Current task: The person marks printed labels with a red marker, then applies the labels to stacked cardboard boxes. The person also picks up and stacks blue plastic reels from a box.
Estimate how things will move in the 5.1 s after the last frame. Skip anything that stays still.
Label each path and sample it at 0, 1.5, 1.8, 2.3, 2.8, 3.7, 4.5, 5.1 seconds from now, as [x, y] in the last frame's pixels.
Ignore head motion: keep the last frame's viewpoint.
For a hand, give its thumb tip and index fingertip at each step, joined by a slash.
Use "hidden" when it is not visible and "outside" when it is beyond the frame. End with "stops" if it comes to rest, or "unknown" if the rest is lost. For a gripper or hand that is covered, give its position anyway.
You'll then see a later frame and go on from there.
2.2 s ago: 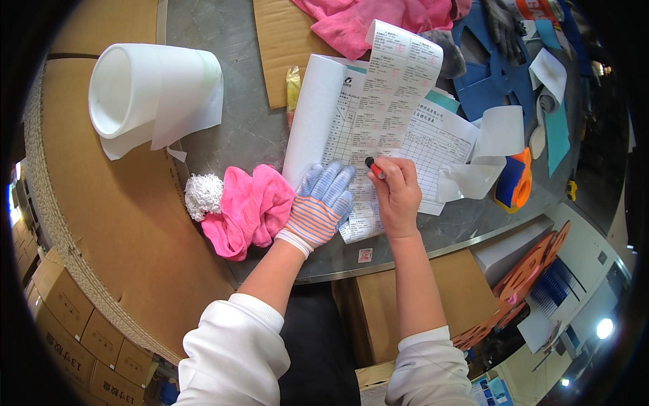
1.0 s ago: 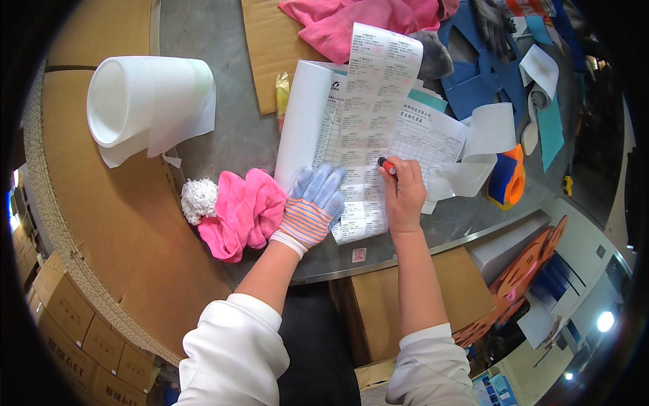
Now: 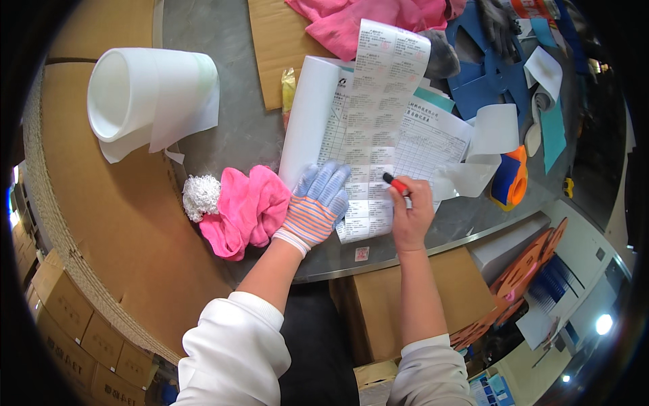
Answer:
red marker stamp with black end: [396, 184] [376, 177] [371, 174] [367, 171] [398, 175] [407, 186] [429, 249] [391, 248]
long strip of printed white labels: [377, 127] [380, 115] [379, 113] [378, 113] [375, 115] [373, 114] [375, 121] [375, 123]
left hand: [342, 202]/[340, 193] [341, 203]/[349, 189] [342, 200]/[347, 186] [340, 202]/[347, 189] [340, 204]/[342, 192] [339, 202]/[341, 191] [352, 220]/[340, 209] [315, 248]/[322, 233]
right hand: [384, 187]/[392, 178] [369, 182]/[377, 169] [369, 181]/[371, 168] [372, 178]/[375, 165] [392, 179]/[399, 170] [401, 191]/[410, 181] [433, 252]/[432, 245] [399, 248]/[396, 244]

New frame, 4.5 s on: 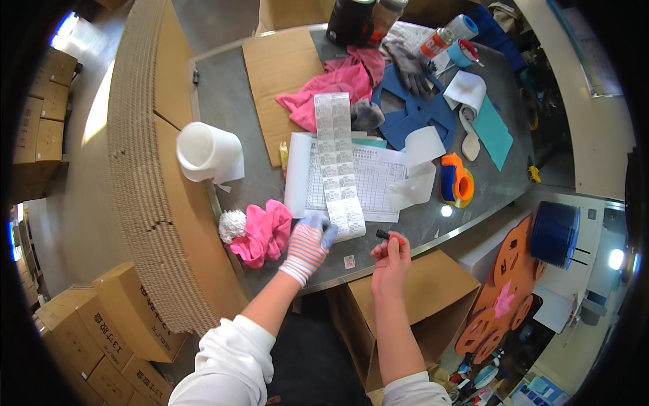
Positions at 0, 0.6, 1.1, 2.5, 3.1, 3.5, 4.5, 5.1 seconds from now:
red marker stamp with black end: [389, 236] [368, 250] [351, 245] [345, 207] [335, 209] [332, 208] [352, 209] [337, 223]
long strip of printed white labels: [338, 165] [338, 167] [329, 176] [333, 186] stops
left hand: [334, 231]/[325, 225] [315, 267]/[319, 256] [331, 248]/[329, 249] [310, 233]/[320, 216] stops
right hand: [393, 238]/[391, 233] [373, 248]/[371, 246] [352, 245]/[349, 245] [343, 210]/[348, 205] [331, 212]/[337, 206] [329, 212]/[334, 206] [348, 212]/[352, 205] [334, 227]/[337, 219]

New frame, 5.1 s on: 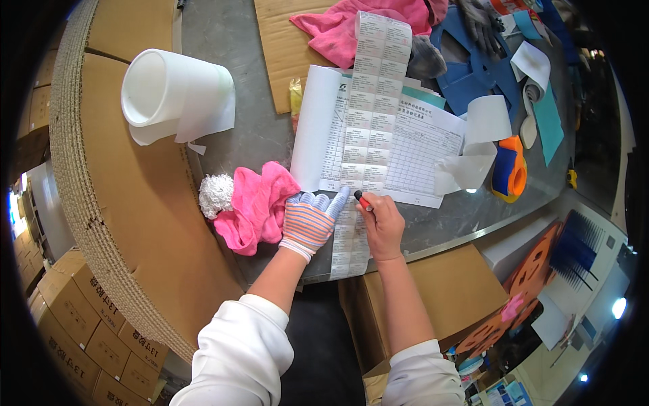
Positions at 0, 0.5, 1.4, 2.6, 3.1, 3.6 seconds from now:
red marker stamp with black end: [363, 201] [356, 195] [376, 196] [385, 326] hidden hidden
long strip of printed white labels: [367, 146] [369, 145] [367, 146] [370, 160] [358, 134] [341, 140]
left hand: [328, 209]/[344, 189] [330, 210]/[345, 189] [328, 209]/[342, 187] [351, 256]/[334, 227] [362, 206]/[317, 192] [341, 211]/[297, 184]
right hand: [358, 205]/[364, 196] [355, 201]/[357, 192] [375, 198]/[380, 190] [375, 329]/[376, 322] outside [364, 403]/[363, 397]

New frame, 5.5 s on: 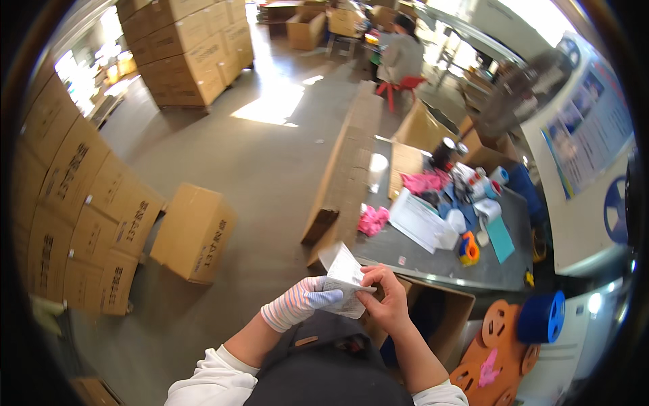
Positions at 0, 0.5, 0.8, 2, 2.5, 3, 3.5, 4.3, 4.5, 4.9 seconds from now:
long strip of printed white labels: [343, 281] [184, 315] [131, 336] [88, 331] [115, 331] [115, 316] [121, 258] [172, 215] stops
small white printed label: hidden hidden hidden [157, 296] [168, 280] [203, 294] [223, 198] [222, 205] stops
left hand: [337, 294]/[351, 288] [151, 321]/[171, 323] [115, 339]/[127, 333] [88, 345]/[85, 345] [112, 346]/[111, 347] [116, 338]/[105, 326] [117, 274]/[123, 279] [154, 229]/[159, 241] stops
right hand: [356, 295]/[366, 285] [169, 318]/[165, 312] [122, 328]/[116, 326] [156, 295]/[157, 292] [169, 286]/[169, 281] [204, 294]/[202, 286] [222, 195]/[226, 188] [221, 202]/[226, 200] stops

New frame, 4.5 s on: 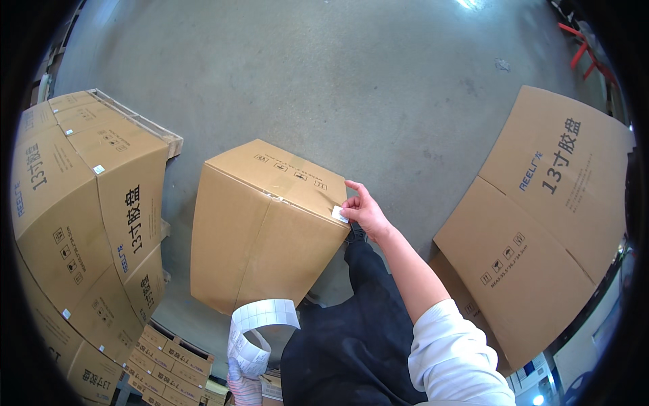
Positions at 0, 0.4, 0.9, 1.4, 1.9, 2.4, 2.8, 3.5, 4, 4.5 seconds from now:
long strip of printed white labels: [253, 330] [253, 330] [251, 333] [232, 354] outside outside outside [116, 384] [81, 356] [65, 343]
left hand: [229, 362]/[236, 346] [229, 361]/[237, 344] [227, 368]/[238, 350] [228, 381]/[229, 368] outside outside outside [113, 380]/[110, 378] [79, 355]/[76, 355] [62, 341]/[61, 341]
right hand: [340, 212]/[345, 184] [340, 214]/[347, 184] [338, 202]/[353, 192] [410, 263]/[412, 255] outside outside outside [117, 386]/[116, 388] unknown

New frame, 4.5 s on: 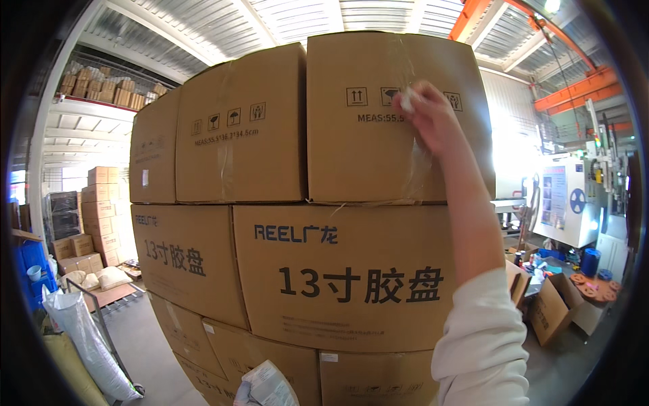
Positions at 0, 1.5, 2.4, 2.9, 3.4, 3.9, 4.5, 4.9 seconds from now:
long strip of printed white labels: [268, 386] [256, 355] [248, 380] [264, 395] [316, 400] outside [138, 382] [138, 327]
small white printed label: [408, 100] [335, 40] [312, 42] [312, 42] [312, 42] [312, 42] [312, 42] hidden
left hand: [246, 385]/[264, 375] [240, 360]/[257, 355] [233, 373]/[252, 365] [239, 389]/[262, 384] [290, 400]/[311, 395] outside [120, 365]/[140, 364] [123, 305]/[145, 311]
right hand: [415, 99]/[418, 102] [331, 35]/[337, 33] [307, 116]/[311, 78] [333, 206]/[341, 150] [338, 191]/[333, 145] [326, 189]/[315, 148] [173, 290]/[162, 256] [142, 316]/[136, 293]

